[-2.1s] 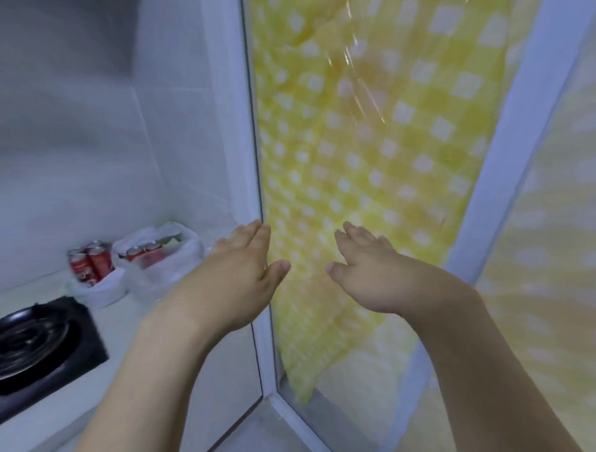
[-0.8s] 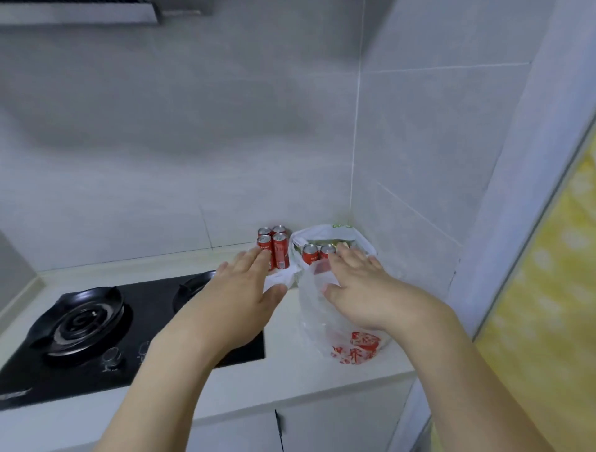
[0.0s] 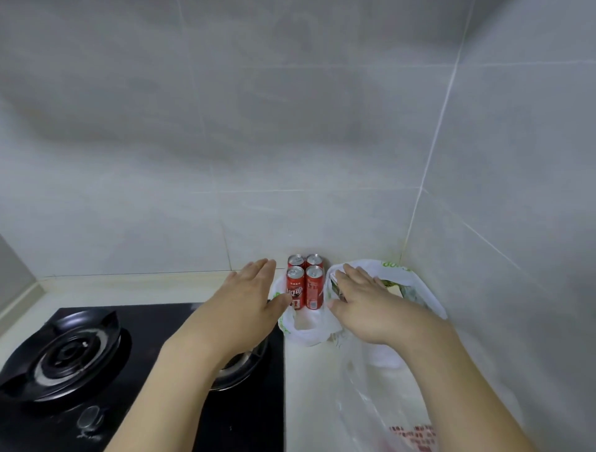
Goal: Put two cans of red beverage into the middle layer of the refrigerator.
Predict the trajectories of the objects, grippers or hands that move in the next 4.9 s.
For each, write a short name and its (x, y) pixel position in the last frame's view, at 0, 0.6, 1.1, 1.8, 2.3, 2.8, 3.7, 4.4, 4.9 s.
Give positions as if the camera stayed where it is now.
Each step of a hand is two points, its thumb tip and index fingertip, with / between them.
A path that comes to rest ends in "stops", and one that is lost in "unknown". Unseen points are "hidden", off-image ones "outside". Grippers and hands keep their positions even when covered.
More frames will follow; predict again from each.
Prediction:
red cola can: (295, 287) (295, 287) (295, 287) (294, 276) (280, 233) (249, 214) (140, 300) hidden hidden
red cola can: (315, 287) (315, 287) (315, 287) (316, 277) (317, 236) (316, 216) (227, 262) outside hidden
left hand: (290, 287)/(276, 249) (272, 268)/(263, 248) (288, 268)/(283, 255) (303, 279)/(292, 270) (292, 237)/(277, 221) (265, 191)/(240, 182) (161, 244)/(131, 241) unknown
right hand: (329, 294)/(335, 262) (318, 268)/(321, 258) (316, 273)/(322, 269) (307, 282)/(317, 274) (309, 238)/(319, 221) (305, 191)/(308, 184) (198, 228)/(196, 221) outside unknown

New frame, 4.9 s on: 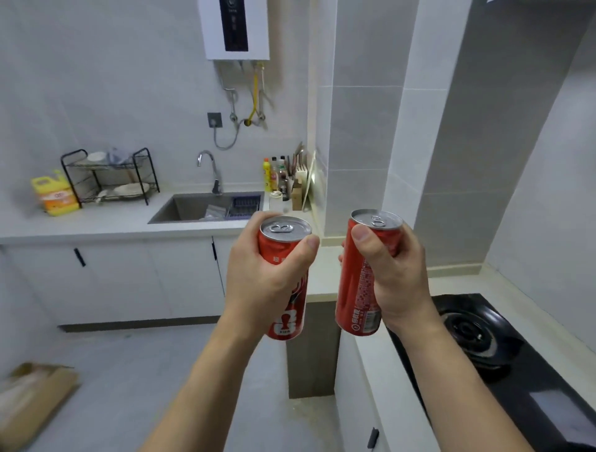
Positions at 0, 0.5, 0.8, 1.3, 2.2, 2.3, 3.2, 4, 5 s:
red cola can: (285, 278) (122, 313) outside hidden hidden hidden hidden hidden hidden
red cola can: (367, 272) (225, 279) (94, 328) outside hidden hidden hidden hidden hidden
left hand: (317, 240)/(295, 220) (149, 257)/(129, 249) outside unknown
right hand: (355, 229)/(355, 224) (197, 243)/(203, 236) (27, 295)/(54, 282) outside unknown

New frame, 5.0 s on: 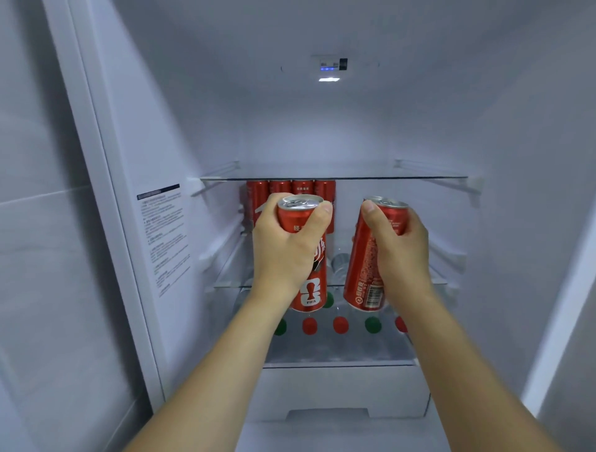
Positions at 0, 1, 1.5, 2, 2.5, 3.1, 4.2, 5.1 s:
red cola can: (304, 253) (334, 211) (335, 210) (346, 207) (348, 206) (349, 203) (347, 203) (342, 214)
red cola can: (375, 254) (378, 225) (374, 221) (369, 214) (369, 212) (368, 207) stops
left hand: (324, 202)/(306, 196) (342, 194)/(323, 192) (345, 190)/(326, 188) (357, 194)/(340, 187) (354, 208)/(330, 183) (349, 227)/(350, 217) (349, 231)/(345, 223) (285, 261)/(270, 235)
right hand: (364, 201)/(371, 204) (376, 192)/(380, 197) (365, 191)/(374, 192) (362, 185)/(373, 187) (363, 196)/(376, 189) (369, 207)/(376, 187) (367, 221)/(375, 211) (323, 266)/(333, 238)

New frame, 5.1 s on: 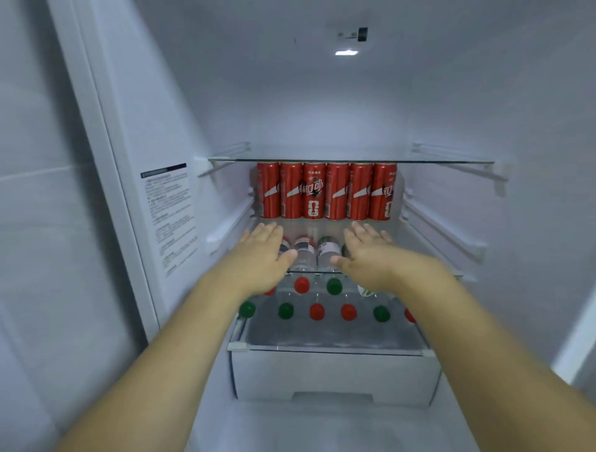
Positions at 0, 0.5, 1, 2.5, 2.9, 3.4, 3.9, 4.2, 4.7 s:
left hand: (296, 246)/(281, 219) (279, 255)/(264, 229) (209, 317)/(185, 273) unknown
right hand: (334, 253)/(345, 224) (304, 267)/(315, 233) (243, 322)/(250, 273) unknown

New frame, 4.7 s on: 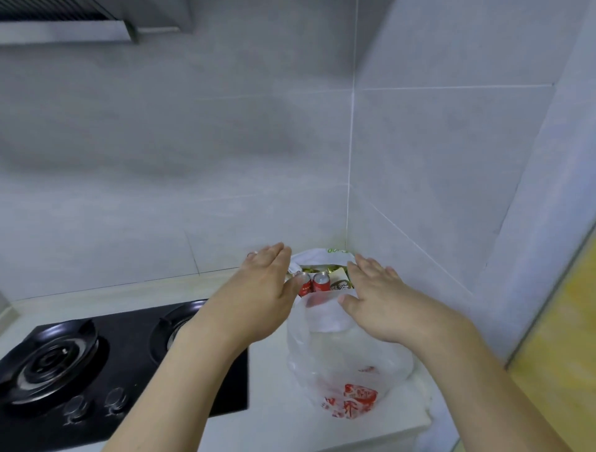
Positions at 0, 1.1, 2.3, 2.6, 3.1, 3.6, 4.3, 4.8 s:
red cola can: (304, 284) (304, 284) (302, 278) (296, 254) (261, 209) (224, 219) (93, 267) outside
red cola can: (321, 282) (321, 282) (322, 275) (318, 253) (304, 209) (266, 214) (158, 245) (34, 289)
left hand: (300, 269)/(290, 237) (279, 249)/(277, 236) (309, 284)/(303, 275) (303, 259)/(296, 252) (267, 194)/(257, 192) (235, 195)/(219, 192) (103, 229)/(75, 229) outside
right hand: (339, 288)/(347, 254) (312, 263)/(318, 257) (312, 282)/(316, 268) (313, 261)/(316, 247) (294, 203)/(302, 190) (251, 196)/(258, 190) (132, 227)/(141, 222) outside/(10, 260)

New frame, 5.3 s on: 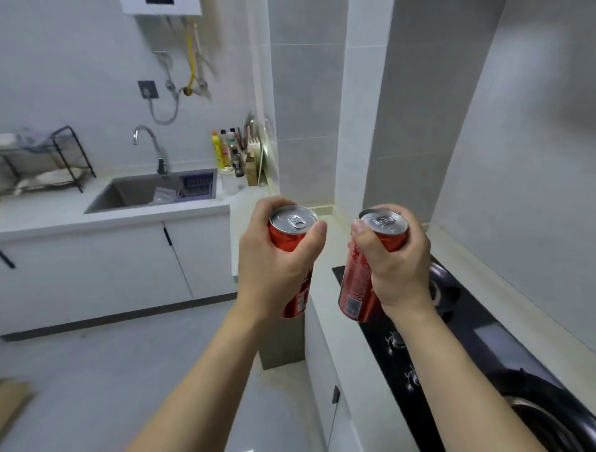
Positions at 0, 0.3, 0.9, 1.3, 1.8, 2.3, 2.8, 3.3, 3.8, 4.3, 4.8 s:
red cola can: (292, 262) (178, 281) outside hidden hidden hidden hidden hidden hidden hidden hidden
red cola can: (370, 265) (263, 266) outside outside hidden hidden hidden hidden hidden hidden hidden
left hand: (324, 225)/(299, 205) (204, 238)/(177, 222) outside unknown
right hand: (354, 220)/(367, 215) (237, 231)/(252, 219) outside unknown

